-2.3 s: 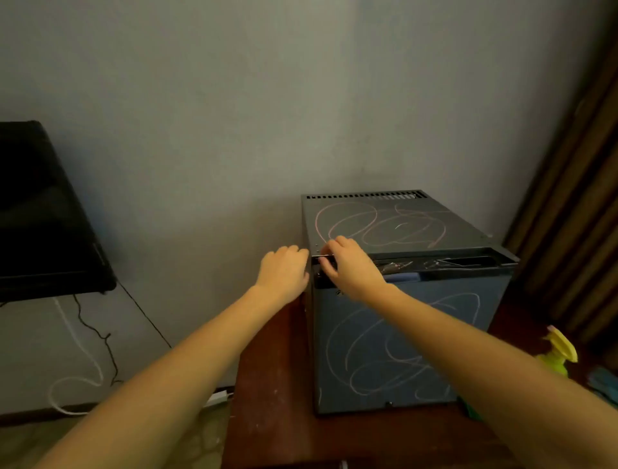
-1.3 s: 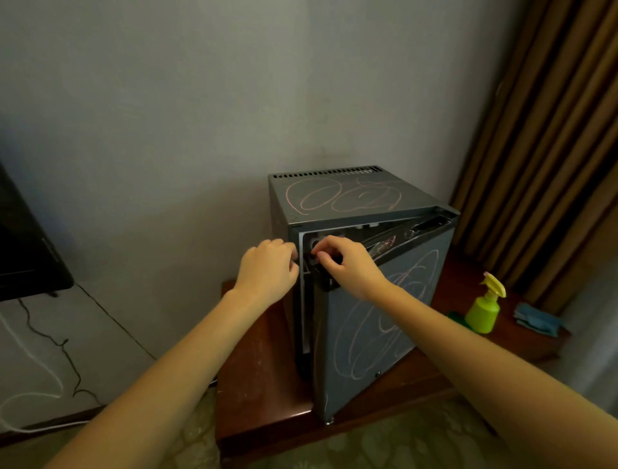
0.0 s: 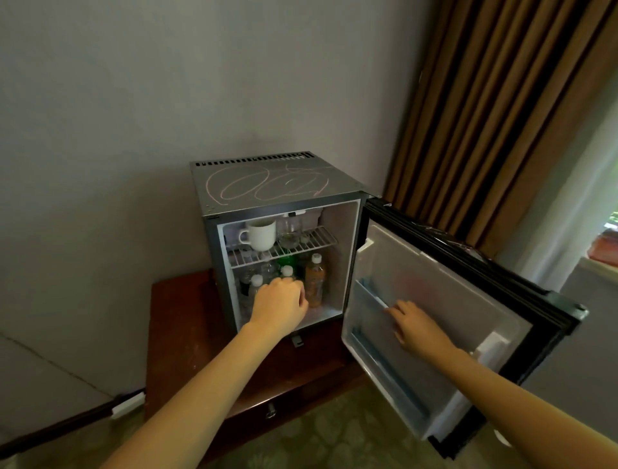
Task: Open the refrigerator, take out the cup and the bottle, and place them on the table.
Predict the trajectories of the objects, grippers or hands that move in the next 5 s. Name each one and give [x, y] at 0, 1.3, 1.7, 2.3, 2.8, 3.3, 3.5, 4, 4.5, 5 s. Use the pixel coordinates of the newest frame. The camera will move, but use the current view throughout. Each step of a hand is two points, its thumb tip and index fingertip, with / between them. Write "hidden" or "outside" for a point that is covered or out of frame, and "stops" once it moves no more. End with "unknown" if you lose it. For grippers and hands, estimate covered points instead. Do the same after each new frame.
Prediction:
mini fridge door: [439, 329] [395, 241] stops
white mug: [260, 234] [260, 234] [260, 234] [262, 231] [267, 235] [266, 291] [225, 331] [146, 363] [153, 340] [159, 330]
clear drinking glass: [289, 230] [289, 230] [289, 230] [289, 228] [296, 228] [299, 283] [264, 315] [187, 336] [188, 322] [183, 320]
left hand: [303, 291]/[302, 294] [292, 299]/[284, 293] [281, 263]/[254, 250] [269, 237]/[247, 236] [271, 239]/[256, 239] [269, 303]/[256, 301] [230, 346]/[207, 336] [156, 365]/[142, 378] [161, 342]/[150, 360] [165, 334]/[156, 347]
right hand: [394, 329]/[388, 311] [315, 290]/[310, 284] [295, 254]/[302, 236] [278, 237]/[302, 214] [284, 237]/[306, 215] [289, 303]/[306, 264] [256, 343]/[265, 292] [179, 355]/[187, 316] [182, 337]/[193, 306] [178, 333]/[190, 304]

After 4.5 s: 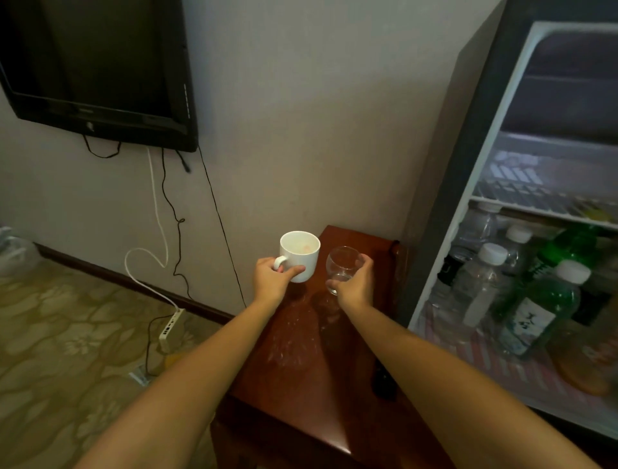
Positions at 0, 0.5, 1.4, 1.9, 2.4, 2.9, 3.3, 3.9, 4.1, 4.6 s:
small clear bottle with pale label: [473, 293] [473, 293] [473, 293] [473, 293] [473, 293] [473, 293] [465, 284] [486, 304] [479, 319] [269, 325]
small bottle with white calligraphy label: [541, 311] [541, 311] [541, 311] [541, 311] [541, 311] [541, 311] [543, 310] [553, 316] [594, 343] [356, 339]
left hand: [304, 268]/[283, 277] [312, 267]/[296, 272] [299, 275]/[283, 262] [308, 264]/[307, 247] [473, 331]/[475, 306] [508, 315]/[451, 270] [494, 315]/[450, 287] [516, 339]/[480, 300] [513, 369]/[473, 319] [299, 353]/[263, 324]
right hand: [328, 280]/[359, 253] [326, 275]/[356, 252] [325, 288]/[360, 266] [344, 291]/[350, 264] [495, 344]/[492, 313] [561, 374]/[568, 342] [532, 339]/[572, 318] [526, 327]/[557, 312] [536, 359]/[574, 332] [333, 363]/[358, 323]

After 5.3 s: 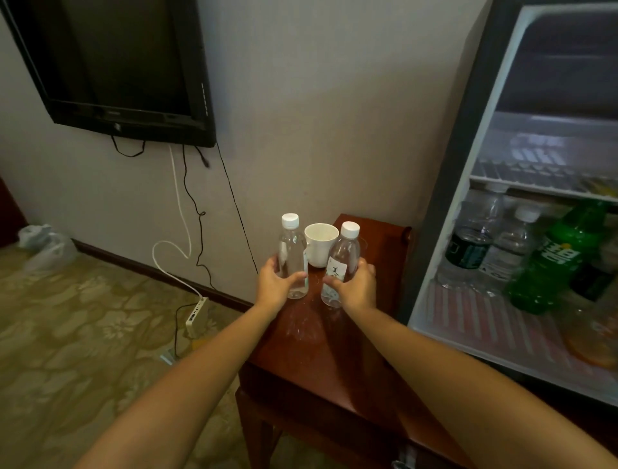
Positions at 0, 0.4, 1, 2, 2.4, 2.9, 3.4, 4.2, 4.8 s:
small clear bottle with pale label: [293, 256] [302, 247] stops
small bottle with white calligraphy label: [341, 264] [331, 252] stops
orange-label bottle: [597, 331] [597, 331] [597, 331] [597, 331] [597, 331] outside [424, 360] outside hidden
left hand: [308, 274]/[288, 255] [314, 268]/[291, 246] [313, 273]/[293, 257] [494, 338]/[514, 308] outside outside [475, 422]/[411, 342] outside outside
right hand: [324, 277]/[347, 259] [316, 267]/[343, 246] [324, 273]/[345, 257] [515, 354]/[511, 324] outside/[600, 365] [610, 380]/outside [428, 416]/[453, 359] outside outside

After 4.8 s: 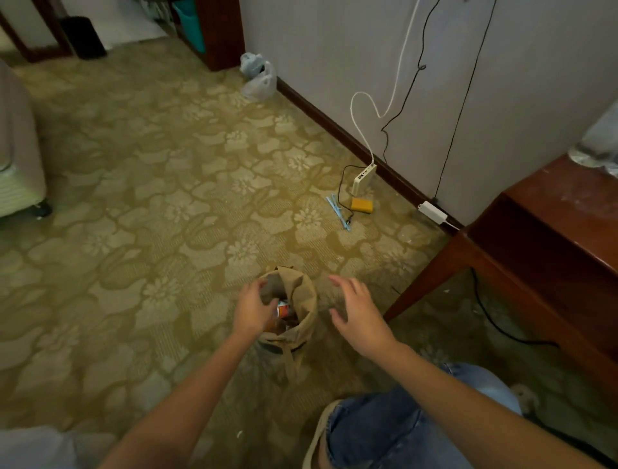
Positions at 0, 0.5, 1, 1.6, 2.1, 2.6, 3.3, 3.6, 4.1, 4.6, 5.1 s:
water bottle with dark green label: outside outside outside outside outside outside outside outside outside [605, 110] [614, 116]
left hand: [283, 297]/[272, 279] [601, 244]/[590, 215] outside outside outside outside outside outside outside/[617, 117] outside/[592, 110] [616, 141]/[596, 112]
right hand: [330, 303]/[328, 270] [616, 256]/outside outside outside outside outside outside outside outside outside outside

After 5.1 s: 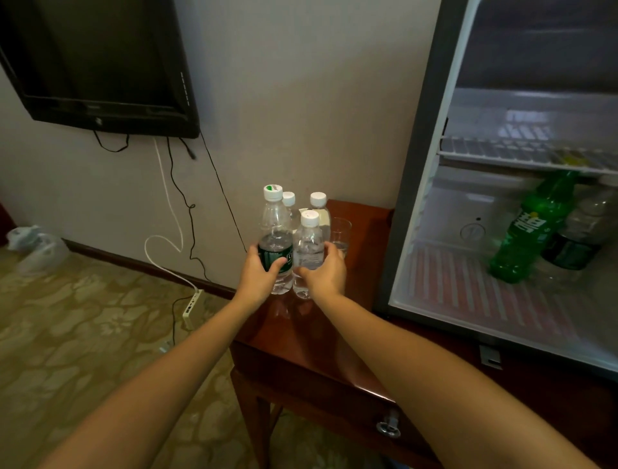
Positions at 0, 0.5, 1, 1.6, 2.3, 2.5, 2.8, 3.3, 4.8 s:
water bottle with dark green label: [275, 241] [287, 237] stops
green Sprite bottle: [531, 225] [531, 225] [531, 225] [531, 225] [483, 246] [472, 251] [472, 251] [474, 260] [255, 265]
water bottle with dark green label: [577, 242] [577, 242] [577, 242] [577, 242] [577, 242] [577, 242] [579, 234] [579, 240] [301, 269]
left hand: [283, 259]/[266, 241] [304, 256]/[283, 229] [548, 276]/[523, 249] [547, 252]/[512, 228] [499, 284]/[472, 245] [489, 289]/[458, 249] [488, 290]/[458, 249] [492, 304]/[453, 257] [280, 289]/[254, 264]
right hand: [296, 266]/[321, 243] [336, 282]/[350, 251] [525, 318]/[541, 293] [546, 334]/[554, 308] [544, 339]/[549, 314] [535, 265]/[567, 254] [545, 246]/[604, 247] [536, 261]/[576, 249] [283, 295]/[312, 263]

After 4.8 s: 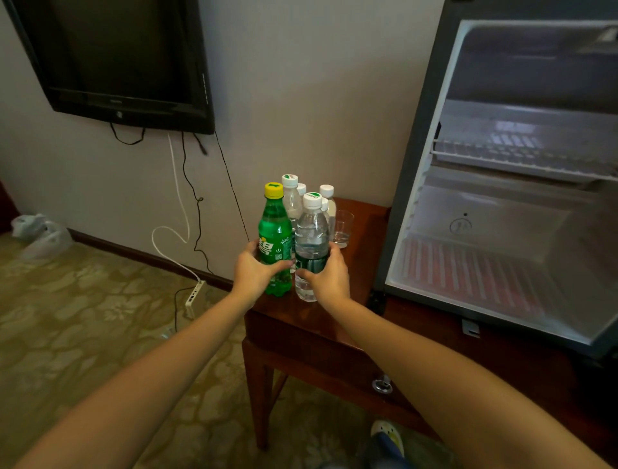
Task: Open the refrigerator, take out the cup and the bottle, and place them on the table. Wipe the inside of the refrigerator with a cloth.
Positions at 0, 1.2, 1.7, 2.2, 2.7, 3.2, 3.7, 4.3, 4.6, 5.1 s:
green Sprite bottle: [275, 240] [285, 261] stops
left hand: [293, 264]/[270, 243] outside outside outside unknown
right hand: [296, 270]/[321, 244] outside outside unknown

